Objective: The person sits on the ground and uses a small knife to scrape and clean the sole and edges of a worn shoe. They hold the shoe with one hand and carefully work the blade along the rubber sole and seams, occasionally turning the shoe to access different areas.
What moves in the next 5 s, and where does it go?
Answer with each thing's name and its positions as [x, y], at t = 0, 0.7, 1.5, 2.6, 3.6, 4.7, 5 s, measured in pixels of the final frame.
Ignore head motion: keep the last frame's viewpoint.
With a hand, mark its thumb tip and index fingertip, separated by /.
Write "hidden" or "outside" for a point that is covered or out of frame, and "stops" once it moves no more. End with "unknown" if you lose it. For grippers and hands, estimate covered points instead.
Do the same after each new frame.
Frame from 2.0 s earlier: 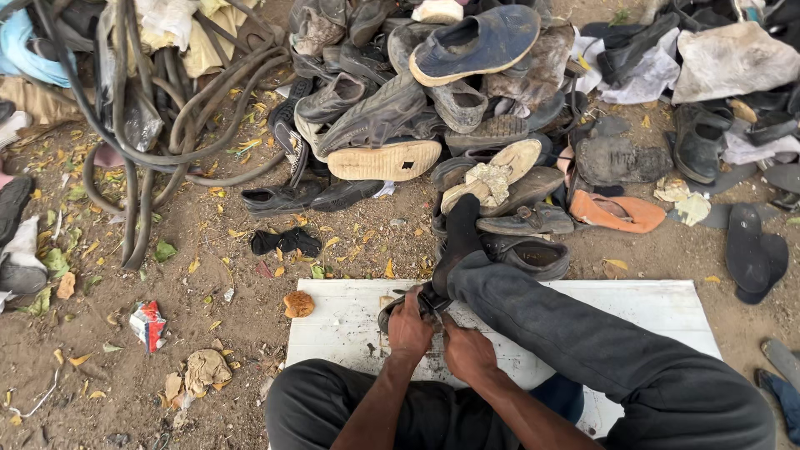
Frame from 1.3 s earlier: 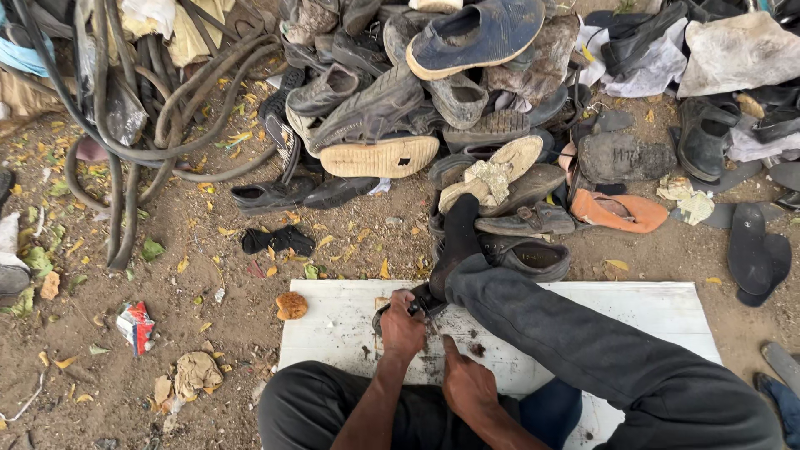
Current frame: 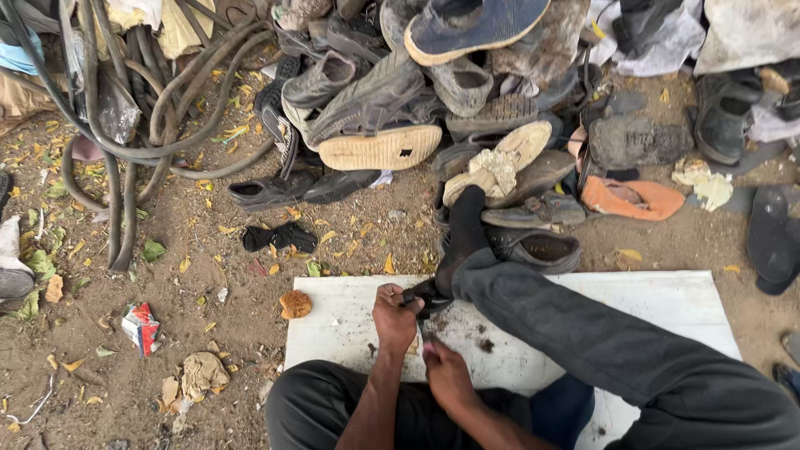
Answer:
small knife with pink handle: [425, 337] [419, 343] [458, 352] [475, 374] [472, 373] [471, 388] [485, 380]
black strap shoe with black sole: [420, 300] [422, 302] [438, 311] [456, 332] [468, 339] [471, 341] [431, 345]
left hand: [421, 298]/[401, 290] [412, 293]/[394, 288] [450, 323]/[442, 324] [460, 325]/[458, 331] [459, 320]/[461, 316] [458, 357]/[460, 355] [469, 361]/[469, 353]
right hand: [425, 346]/[422, 334] [421, 357]/[415, 343] [455, 355]/[452, 352] [476, 385]/[476, 377] [472, 391]/[471, 382] [468, 398]/[459, 397] [481, 386]/[481, 391]

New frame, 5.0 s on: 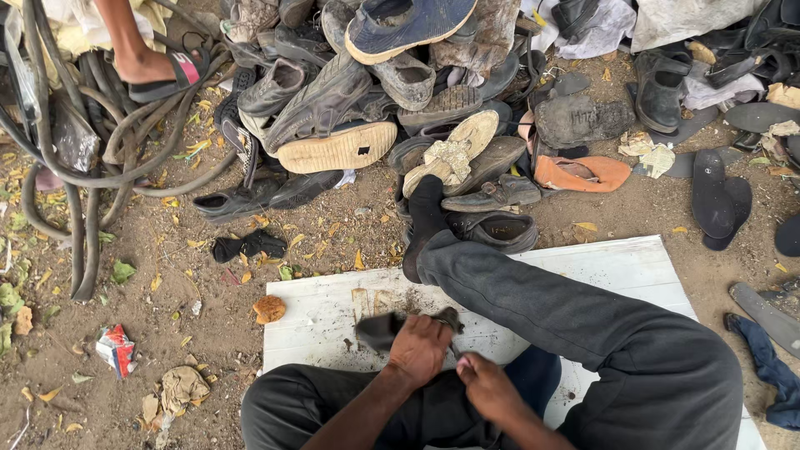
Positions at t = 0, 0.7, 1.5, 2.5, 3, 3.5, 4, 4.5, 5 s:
small knife with pink handle: [460, 357] [440, 315] [424, 340] [419, 336] [430, 355] [445, 325] [446, 328] [442, 341] [446, 353]
black strap shoe with black sole: [406, 329] [398, 325] [402, 315] [406, 304] [398, 324] [411, 303] [411, 306] [414, 307] [419, 310]
left hand: [442, 341]/[442, 333] [419, 301]/[415, 304] [399, 296]/[394, 297] [389, 294]/[387, 302] [376, 317]/[372, 318] [422, 326]/[422, 315] [432, 325]/[428, 321] [428, 315]/[426, 312] [431, 312]/[428, 309]
right hand: [456, 364]/[456, 368] [440, 322]/[448, 328] [425, 352]/[428, 350] [419, 365]/[422, 367] [432, 365]/[434, 368] [446, 335]/[447, 338] [448, 335]/[451, 338] [440, 350]/[443, 351] [444, 357]/[446, 358]

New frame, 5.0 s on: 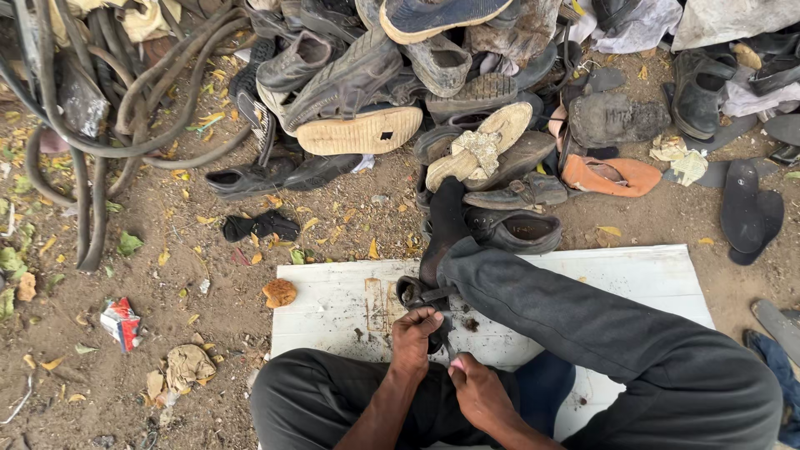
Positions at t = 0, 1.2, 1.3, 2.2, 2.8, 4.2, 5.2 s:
small knife with pink handle: [452, 356] [454, 373] [452, 360] [449, 354] [446, 350] [465, 351] [465, 342]
black strap shoe with black sole: [426, 310] [443, 315] [445, 317] [427, 318] stops
left hand: [438, 313]/[435, 310] [438, 312]/[431, 311] [437, 311]/[432, 309] [415, 315]/[412, 323] [409, 334]/[403, 334] [424, 319]/[411, 317] [427, 315]/[407, 303]
right hand: [450, 361]/[452, 361] [451, 380]/[453, 381] [447, 373]/[449, 375] [444, 348]/[435, 322] [459, 370]/[449, 355] [471, 360]/[470, 349] [471, 352]/[465, 334]

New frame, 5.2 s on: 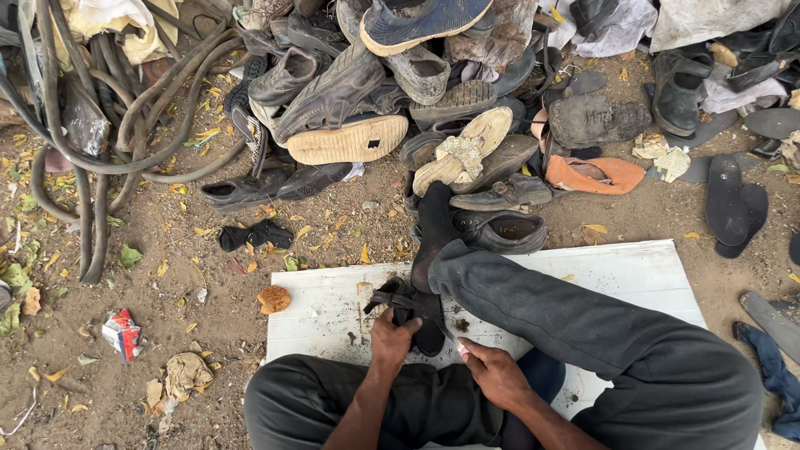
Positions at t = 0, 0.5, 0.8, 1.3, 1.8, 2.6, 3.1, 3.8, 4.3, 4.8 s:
small knife with pink handle: [456, 344] [442, 340] [438, 341] [454, 339] [460, 340] [435, 351] [425, 351] [423, 330] [430, 367] [412, 338]
black strap shoe with black sole: [421, 319] [420, 321] [420, 321] [433, 324] [394, 333] [71, 234] hidden hidden hidden hidden
black shoe upper with strap: [392, 300] [381, 309] [252, 315] hidden hidden hidden hidden hidden hidden hidden
dusty dark lace-up shoe: [241, 191] [241, 191] [241, 191] [241, 191] [241, 191] [241, 191] [233, 174] [368, 321] [388, 310] [385, 313]
left hand: [419, 319]/[399, 307] [393, 319]/[382, 318] [299, 311]/[295, 314] [454, 265]/[437, 266] [381, 341]/[385, 351] [142, 275]/[148, 258] [220, 193]/[216, 182] [365, 344]/[365, 340] [393, 336]/[392, 325] [382, 342]/[389, 334]
right hand: [462, 353]/[457, 336] [456, 354]/[452, 340] [454, 359]/[449, 344] [469, 360]/[465, 344] [473, 364]/[469, 344] [444, 362]/[437, 344] [436, 352]/[433, 338] [437, 355]/[434, 333] [448, 396]/[447, 369] [416, 346]/[419, 341]

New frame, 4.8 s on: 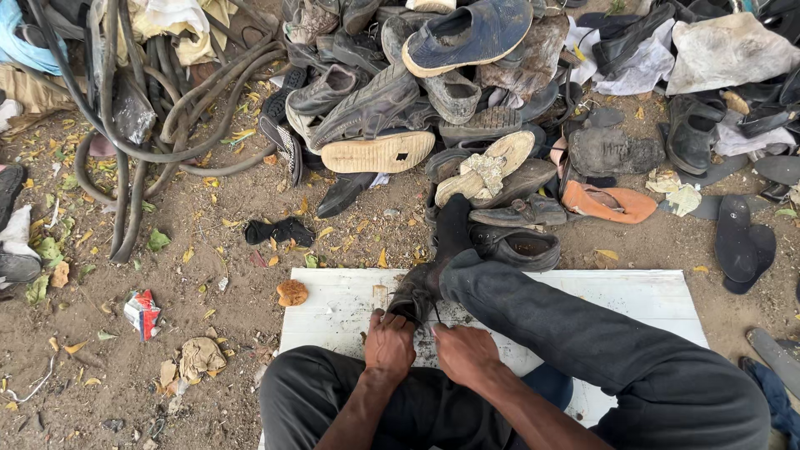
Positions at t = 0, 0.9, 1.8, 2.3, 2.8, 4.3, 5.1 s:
small knife with pink handle: [434, 330] [427, 339] [424, 330] [446, 364] [468, 366] [480, 350] [443, 320]
dusty dark lace-up shoe: [410, 304] [410, 304] [411, 297] [424, 305] [439, 306] [422, 325] [418, 311]
left hand: [403, 332]/[410, 326] [403, 325]/[404, 323] [408, 323]/[405, 315] [432, 330]/[430, 326] [459, 330]/[458, 324] [447, 339]/[450, 335] [440, 301]/[438, 300]
right hand: [437, 338]/[440, 333] [438, 352]/[441, 346] [426, 344]/[430, 351] [443, 367]/[443, 367] [467, 378]/[468, 374] [475, 368]/[472, 372] [445, 329]/[446, 335]

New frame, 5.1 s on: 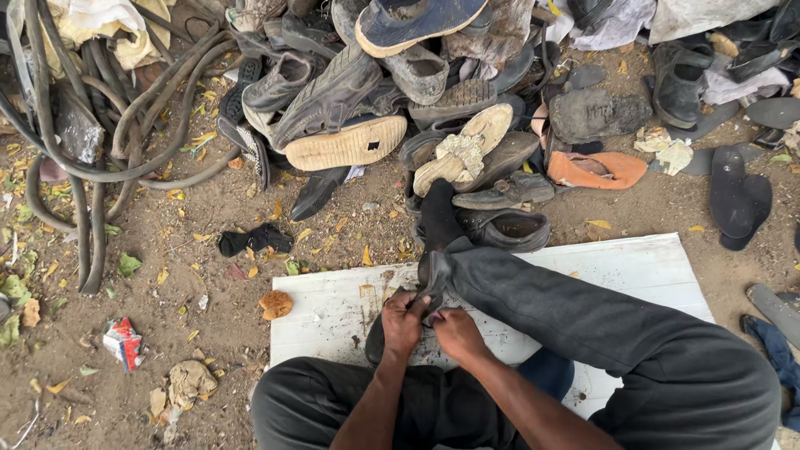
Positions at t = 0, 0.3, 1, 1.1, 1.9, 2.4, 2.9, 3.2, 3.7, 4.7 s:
small knife with pink handle: [434, 319] [428, 336] [436, 350] [441, 341] [445, 363] [442, 376] [420, 376] [457, 370] [447, 362] [428, 346]
dusty dark lace-up shoe: [406, 312] [399, 316] [399, 303] [400, 303] [408, 301] [414, 303] [411, 304] [397, 316] [395, 324] [404, 333]
left hand: [428, 300]/[426, 299] [419, 298]/[419, 297] [408, 281]/[410, 281] [410, 273]/[412, 274] [425, 296]/[421, 297] [430, 293]/[427, 292] [400, 284]/[399, 283] [383, 294]/[348, 269] [405, 296]/[398, 308] [400, 314]/[390, 326]
right hand: [436, 328]/[439, 333] [430, 345]/[433, 343] [434, 363]/[435, 365] [445, 355]/[447, 359] [444, 372]/[446, 374] [442, 388]/[444, 384] [417, 390]/[415, 393] [450, 382]/[450, 368] [422, 306]/[422, 307] [436, 354]/[427, 332]

